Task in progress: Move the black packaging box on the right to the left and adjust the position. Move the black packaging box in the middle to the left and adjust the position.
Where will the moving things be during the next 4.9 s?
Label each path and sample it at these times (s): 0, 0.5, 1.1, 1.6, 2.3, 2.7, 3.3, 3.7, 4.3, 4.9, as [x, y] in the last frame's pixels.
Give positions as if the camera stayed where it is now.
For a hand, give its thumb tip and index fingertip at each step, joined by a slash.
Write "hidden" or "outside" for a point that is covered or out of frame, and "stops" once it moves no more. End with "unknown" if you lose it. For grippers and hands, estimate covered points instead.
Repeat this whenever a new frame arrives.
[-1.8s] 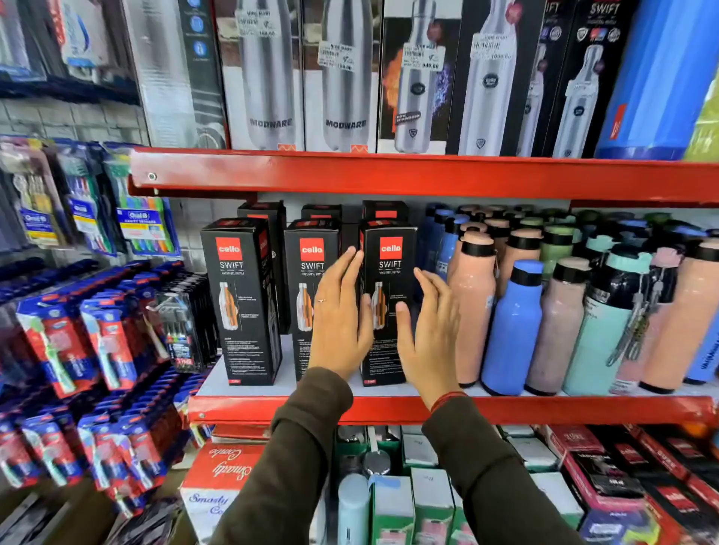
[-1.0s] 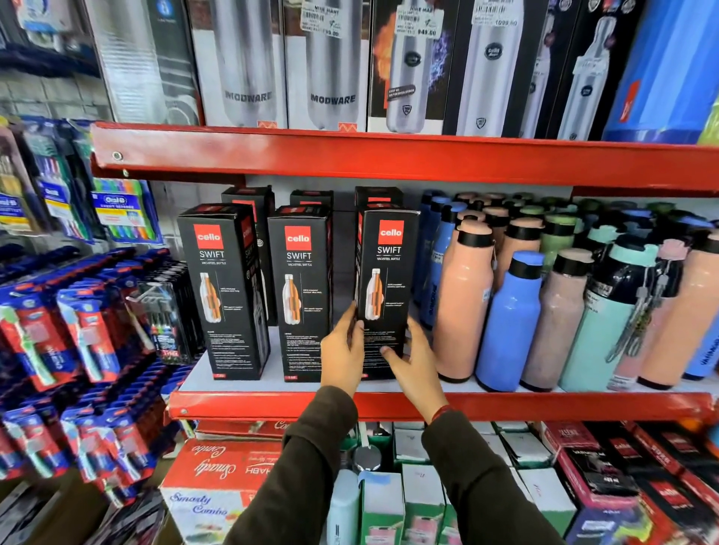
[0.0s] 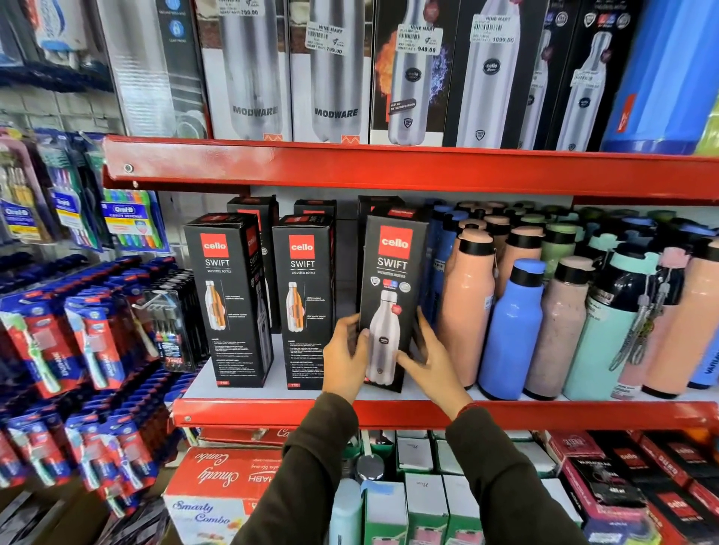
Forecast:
left hand: [364, 334]/[361, 319] [365, 338]/[361, 324] [364, 336]/[358, 324] [331, 335]/[334, 314] [285, 342]/[283, 326] [259, 334]/[282, 326] [279, 342]/[282, 333] [286, 351]/[281, 340] [282, 357]/[275, 339] [208, 348]/[207, 329]
right hand: [394, 356]/[414, 308] [400, 351]/[411, 310] [398, 351]/[408, 317] [385, 338]/[388, 326] [319, 357]/[333, 326] [285, 360]/[328, 317] [305, 353]/[335, 308] [321, 358]/[333, 317] [324, 357]/[329, 342] [253, 349]/[261, 327]

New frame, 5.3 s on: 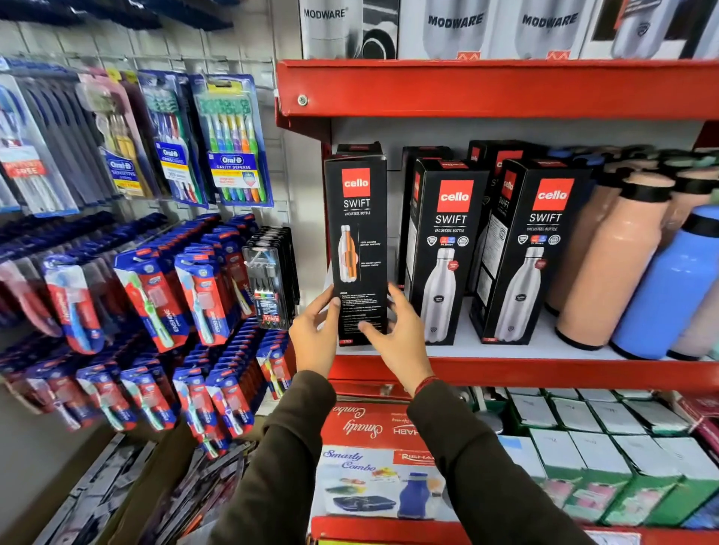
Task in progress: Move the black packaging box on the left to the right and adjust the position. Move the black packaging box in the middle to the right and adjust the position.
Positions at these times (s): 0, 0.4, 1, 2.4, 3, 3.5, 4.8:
left hand: [337, 301]/[338, 285] [324, 298]/[333, 289] [328, 303]/[330, 287] [334, 319]/[333, 303] [427, 304]/[412, 274] [415, 295]/[411, 291] [507, 303]/[484, 288]
right hand: [361, 326]/[382, 284] [340, 319]/[382, 270] [356, 322]/[388, 270] [383, 320]/[384, 299] [460, 298]/[471, 279] [461, 300]/[460, 290] [543, 300]/[543, 286]

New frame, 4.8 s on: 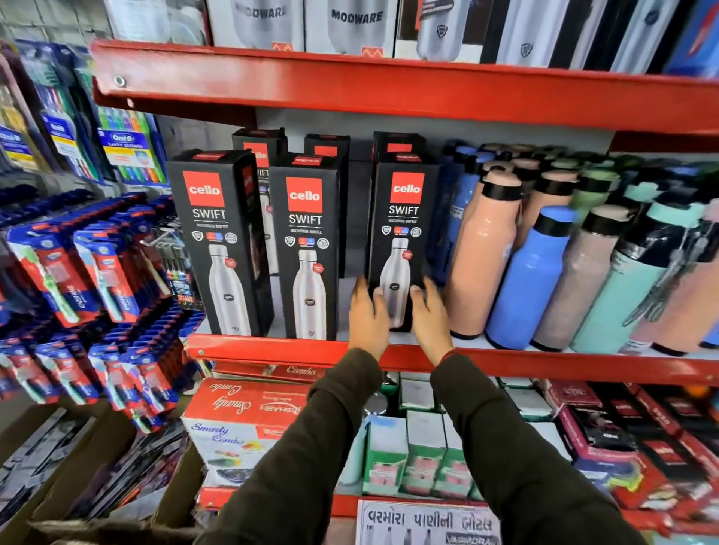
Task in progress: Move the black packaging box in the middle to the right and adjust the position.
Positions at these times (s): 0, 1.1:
left hand: [376, 291]/[364, 276] [370, 305]/[363, 296]
right hand: [415, 289]/[423, 276] [417, 308]/[417, 295]

